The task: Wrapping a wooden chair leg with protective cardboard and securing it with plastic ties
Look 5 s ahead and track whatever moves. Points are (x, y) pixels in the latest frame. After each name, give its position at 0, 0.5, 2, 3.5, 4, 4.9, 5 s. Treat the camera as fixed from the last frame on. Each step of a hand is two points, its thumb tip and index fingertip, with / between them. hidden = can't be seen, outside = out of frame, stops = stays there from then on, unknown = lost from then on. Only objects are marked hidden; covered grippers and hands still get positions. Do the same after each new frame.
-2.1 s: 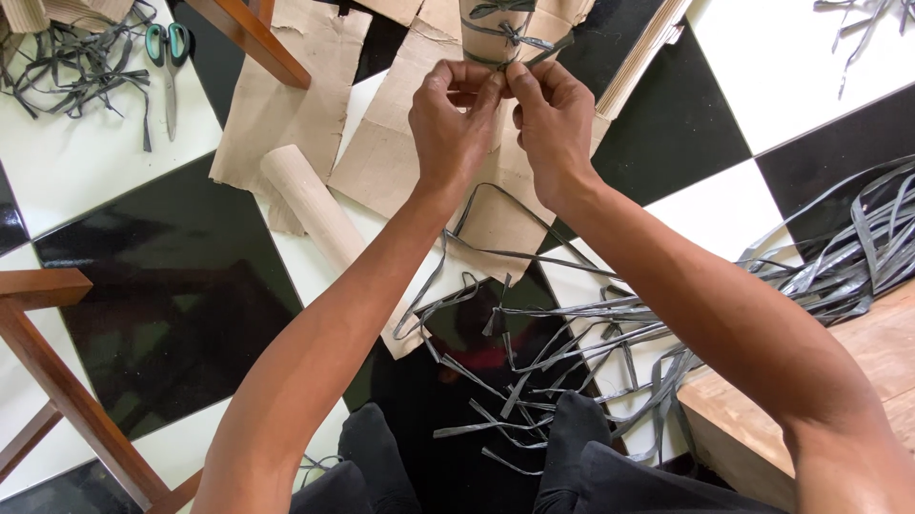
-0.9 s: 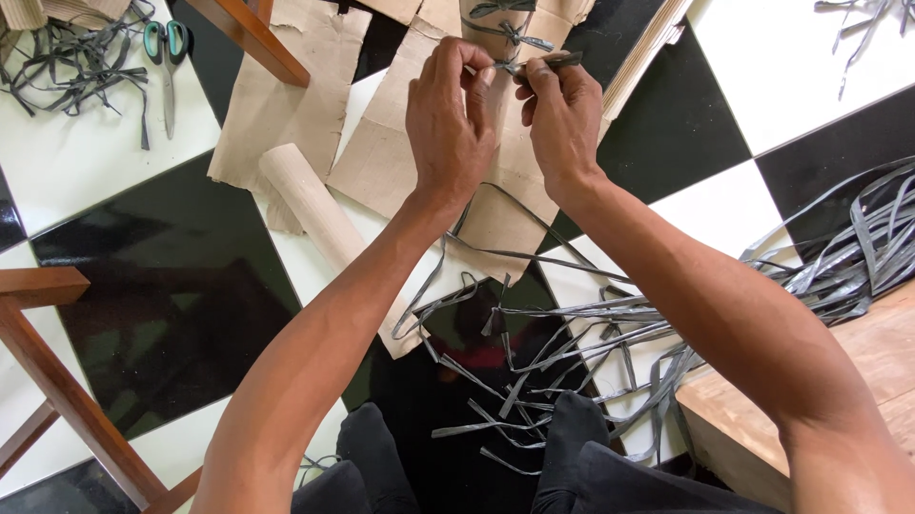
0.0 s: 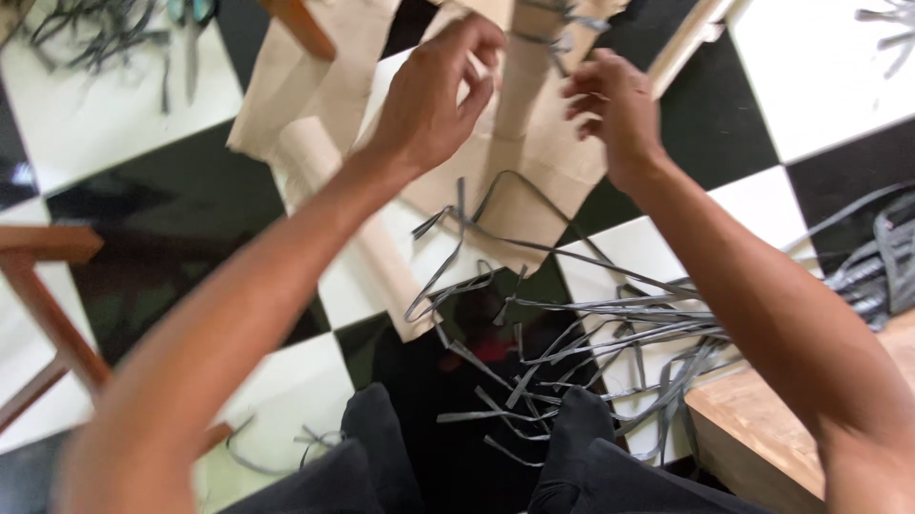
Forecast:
gray plastic tie: hidden hidden (309, 415) (329, 238) (457, 115) (565, 96) (568, 98)
left hand: (492, 77)/(500, 49) (314, 331)/(307, 317) (326, 393)/(273, 420) (317, 247)/(313, 278) (420, 111)/(407, 144) (492, 32)/(504, 28) (497, 22)/(506, 21)
right hand: (601, 60)/(576, 82) (518, 225)/(523, 231) (421, 288)/(433, 285) (425, 234)/(425, 225) (495, 128)/(484, 140) (553, 31)/(544, 45) (553, 30)/(547, 47)

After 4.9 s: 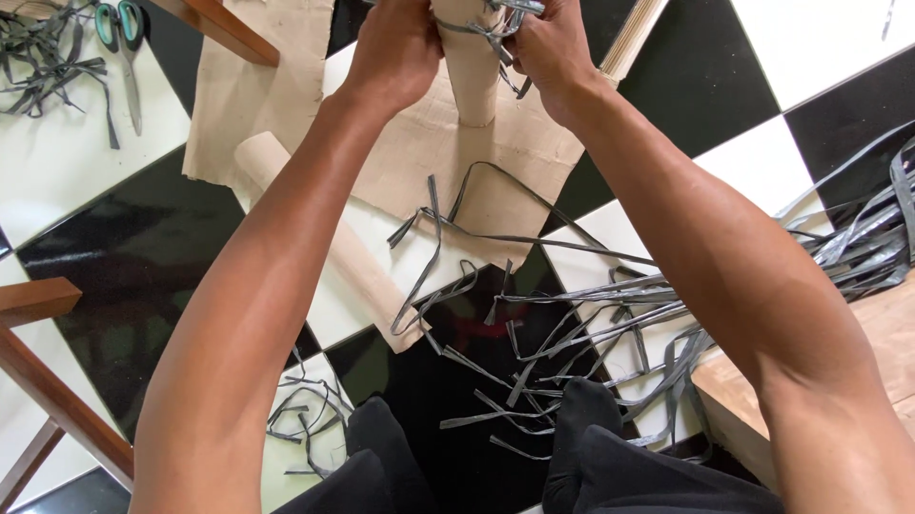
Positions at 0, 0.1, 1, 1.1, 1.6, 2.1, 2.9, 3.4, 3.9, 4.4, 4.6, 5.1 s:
gray plastic tie: (523, 86) (528, 87) (424, 61) (426, 64) (445, 97) (453, 97) (489, 96) (477, 90) (480, 77) (474, 62) stops
left hand: (430, 25)/(443, 18) (433, 13)/(442, 11) (401, 87)/(403, 99) (407, 94)/(411, 107) (446, 138)/(446, 139) (473, 148)/(472, 139) (484, 77)/(472, 119) (450, 94)/(454, 96) (445, 87)/(443, 89) (428, 78)/(431, 80) (430, 81)/(433, 84) (445, 88)/(444, 83)
right hand: (500, 12)/(491, 30) (500, 11)/(496, 32) (472, 118)/(462, 102) (466, 114)/(459, 102) (465, 95)/(464, 93) (464, 118)/(449, 98) (489, 89)/(498, 94) (503, 92)/(516, 99) (534, 59)/(539, 67) (531, 15)/(536, 18) (529, 68)/(522, 37) (505, 57)/(506, 71)

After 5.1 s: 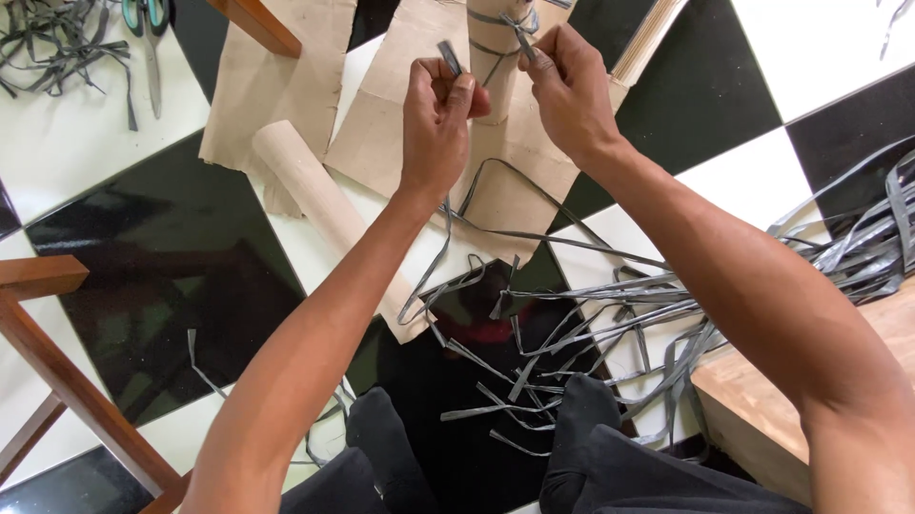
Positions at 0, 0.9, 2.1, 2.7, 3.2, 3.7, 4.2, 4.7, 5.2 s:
left hand: (470, 78)/(468, 74) (509, 72)/(501, 71) (506, 71)/(507, 69) (507, 77)/(502, 75) (514, 79)/(507, 67) (506, 72)/(495, 65) (493, 64)/(482, 54) (494, 59)/(483, 52) (262, 203)/(253, 207)
right hand: (527, 53)/(528, 66) (536, 54)/(528, 69) (512, 74)/(513, 82) (522, 57)/(520, 79) (526, 57)/(524, 73) (530, 58)/(519, 68) (546, 48)/(537, 63) (550, 50)/(539, 62) (524, 196)/(530, 196)

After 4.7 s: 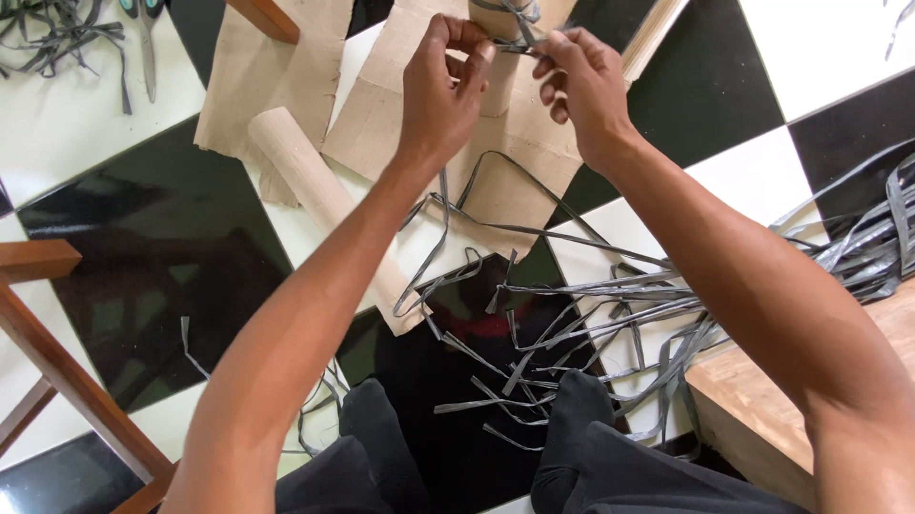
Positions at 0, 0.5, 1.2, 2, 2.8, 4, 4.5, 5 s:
gray plastic tie: hidden (266, 382) (271, 369) (334, 257) (553, 131) (462, 65) (464, 91) (491, 94)
left hand: (495, 47)/(484, 40) (256, 191)/(247, 194) (303, 334)/(307, 337) (360, 233)/(370, 255) (467, 20)/(466, 14) (449, 86)/(453, 88) (457, 120)/(459, 122) (496, 139)/(496, 133)
right hand: (553, 39)/(541, 52) (523, 189)/(528, 190) (437, 243)/(445, 242) (381, 248)/(372, 259) (526, 36)/(508, 35) (518, 103)/(508, 93) (515, 104)/(506, 95) (508, 89)/(503, 81)

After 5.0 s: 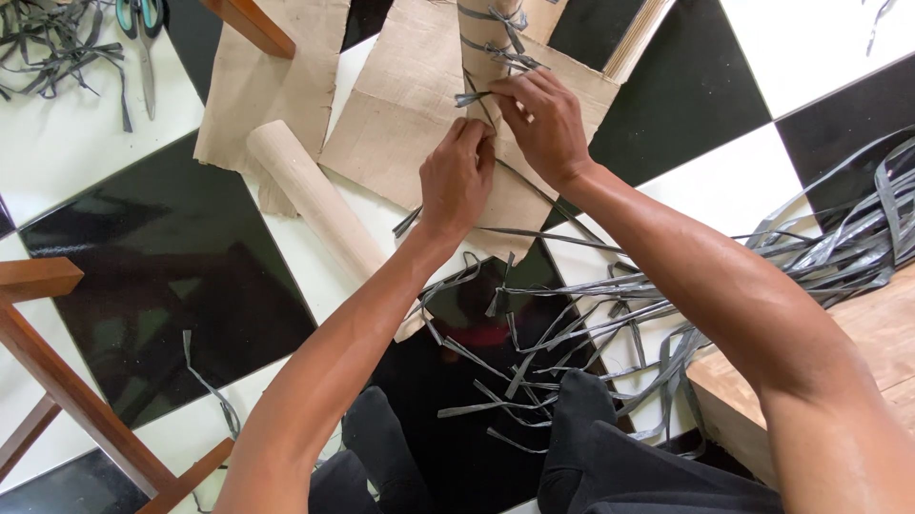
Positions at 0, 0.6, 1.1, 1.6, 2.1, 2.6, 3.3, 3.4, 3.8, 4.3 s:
gray plastic tie: (479, 100) (497, 97) (504, 94) (507, 95) (504, 77) (498, 77) (496, 78) (495, 79) (500, 77) (505, 83)
left hand: (487, 145)/(487, 139) (487, 103)/(488, 108) (500, 97)/(494, 117) (503, 98)/(499, 107) (463, 90)/(463, 88) (458, 80)/(461, 79) (462, 86)/(467, 87) (463, 82)/(469, 88) (493, 85)/(491, 87) (500, 87)/(503, 90)
right hand: (498, 96)/(493, 88) (503, 114)/(499, 112) (509, 107)/(510, 98) (518, 99)/(524, 101) (538, 67)/(544, 79) (561, 56)/(564, 66) (514, 75)/(520, 71) (513, 75)/(519, 77) (513, 78)/(518, 86) (510, 97)/(506, 108)

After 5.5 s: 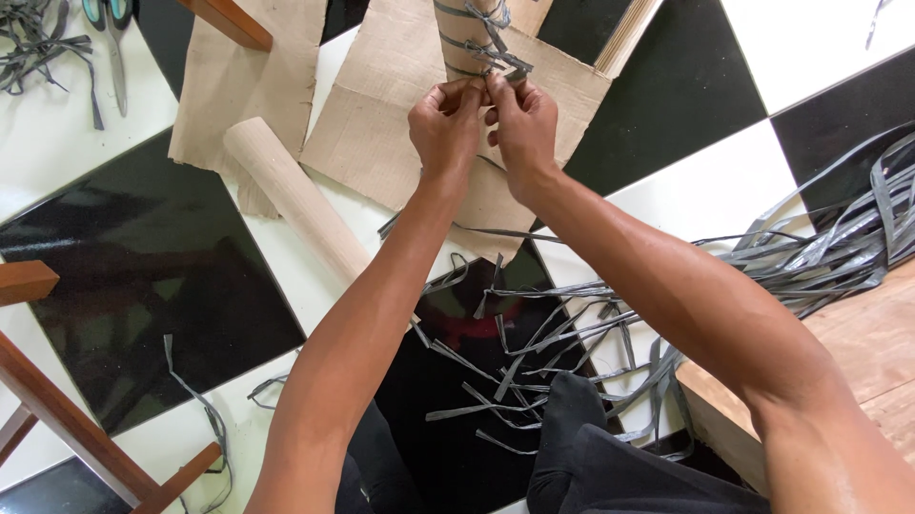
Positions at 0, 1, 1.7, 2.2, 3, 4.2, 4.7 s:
long gray plastic tie: (213, 411) (213, 411) (213, 411) (213, 411) (175, 453) (525, 56) (541, 132)
left hand: (477, 88)/(480, 90) (476, 83)/(470, 81) (447, 120)/(444, 121) (165, 278)/(163, 287) (240, 293)/(233, 286) (490, 85)/(462, 36) (435, 71)/(443, 80)
right hand: (492, 79)/(486, 92) (498, 73)/(487, 86) (524, 93)/(517, 110) (478, 203)/(481, 203) (346, 263)/(348, 251) (500, 80)/(490, 73) (507, 75)/(479, 64)

